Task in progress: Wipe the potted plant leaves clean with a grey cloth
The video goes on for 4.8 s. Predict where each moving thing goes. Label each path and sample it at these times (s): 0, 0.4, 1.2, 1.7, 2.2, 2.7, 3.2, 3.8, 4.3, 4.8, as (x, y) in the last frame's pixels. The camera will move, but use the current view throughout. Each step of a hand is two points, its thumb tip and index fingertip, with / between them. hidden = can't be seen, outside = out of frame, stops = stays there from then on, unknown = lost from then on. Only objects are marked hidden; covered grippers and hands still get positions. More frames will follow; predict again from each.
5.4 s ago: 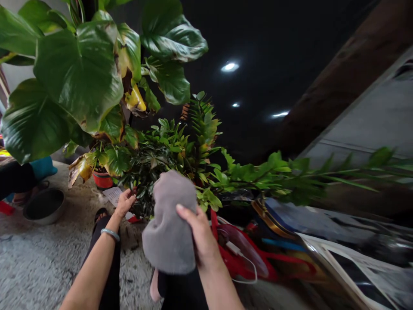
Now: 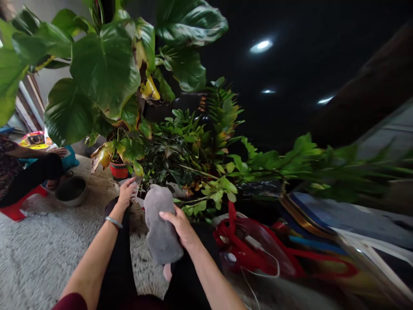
grey cloth: (160, 224) (152, 211) (142, 196) (147, 200) (151, 204) (149, 199) (151, 199) (164, 207) (172, 195) (186, 179)
left hand: (140, 186)/(138, 181) (153, 212)/(147, 198) (144, 175)/(138, 178) (148, 174)/(144, 177) (157, 183)/(152, 183) (155, 184)/(150, 184) (158, 186)/(153, 187) (174, 205)/(170, 199) (187, 189)/(184, 186) (190, 174)/(188, 171)
right hand: (161, 215)/(160, 209) (151, 212)/(147, 205) (169, 173)/(168, 172) (173, 178)/(170, 182) (170, 183)/(170, 186) (175, 183)/(175, 187) (175, 185)/(175, 186) (178, 189)/(178, 190) stops

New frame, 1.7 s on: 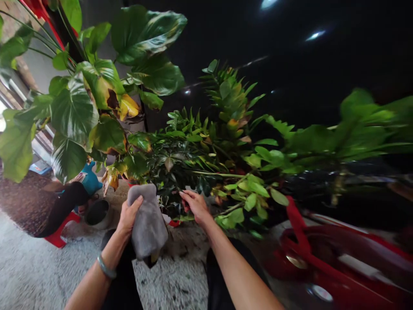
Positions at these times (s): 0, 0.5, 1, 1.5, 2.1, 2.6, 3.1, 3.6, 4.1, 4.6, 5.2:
grey cloth: (148, 222) (153, 226) (153, 220) (156, 220) (168, 229) (175, 214) (187, 193) (176, 178) (165, 168) (144, 167) (145, 177)
left hand: (143, 193)/(144, 197) (154, 202)/(154, 201) (155, 203)/(154, 202) (160, 204)/(159, 204) (178, 226)/(175, 218) (190, 204)/(190, 200) (190, 185)/(188, 182) (173, 178)/(172, 174) (164, 171)/(163, 168) (144, 166)/(142, 165) (143, 175)/(140, 174)
right hand: (178, 192)/(179, 196) (176, 198)/(180, 201) (182, 197)/(186, 201) (185, 198)/(188, 198) (191, 202)/(192, 203) (193, 202)/(197, 206) (193, 201)/(194, 204) (192, 199)/(191, 200) (191, 200)/(191, 199) (191, 199)/(190, 199) (189, 200)/(187, 198)

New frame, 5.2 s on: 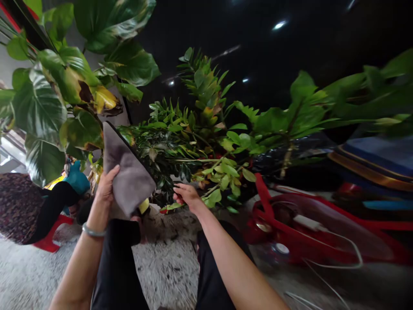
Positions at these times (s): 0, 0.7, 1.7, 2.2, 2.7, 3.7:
grey cloth: (127, 172) (135, 203) (142, 175) (177, 159) (163, 219) (161, 208)
left hand: (124, 171)/(123, 170) (137, 197)/(136, 199) (140, 174)/(138, 171) (173, 159)/(167, 155) (162, 206)/(160, 204) unknown
right hand: (173, 189)/(171, 188) (173, 189)/(171, 187) (176, 188)/(175, 190) (174, 179)/(173, 181) (177, 188)/(169, 190) (163, 197)/(170, 189)

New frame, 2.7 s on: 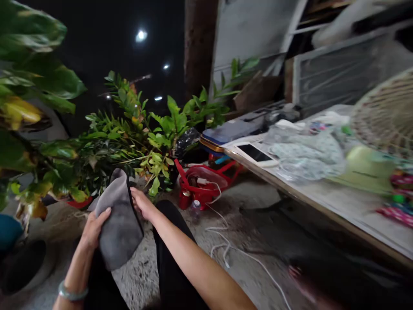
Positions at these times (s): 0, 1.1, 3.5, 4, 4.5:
grey cloth: (118, 221) (114, 211) (94, 231) (93, 226) (84, 218)
right hand: (125, 189)/(120, 193) (113, 200)/(119, 191) (88, 219)/(89, 213) (90, 219)/(90, 213) (84, 216)/(84, 210)

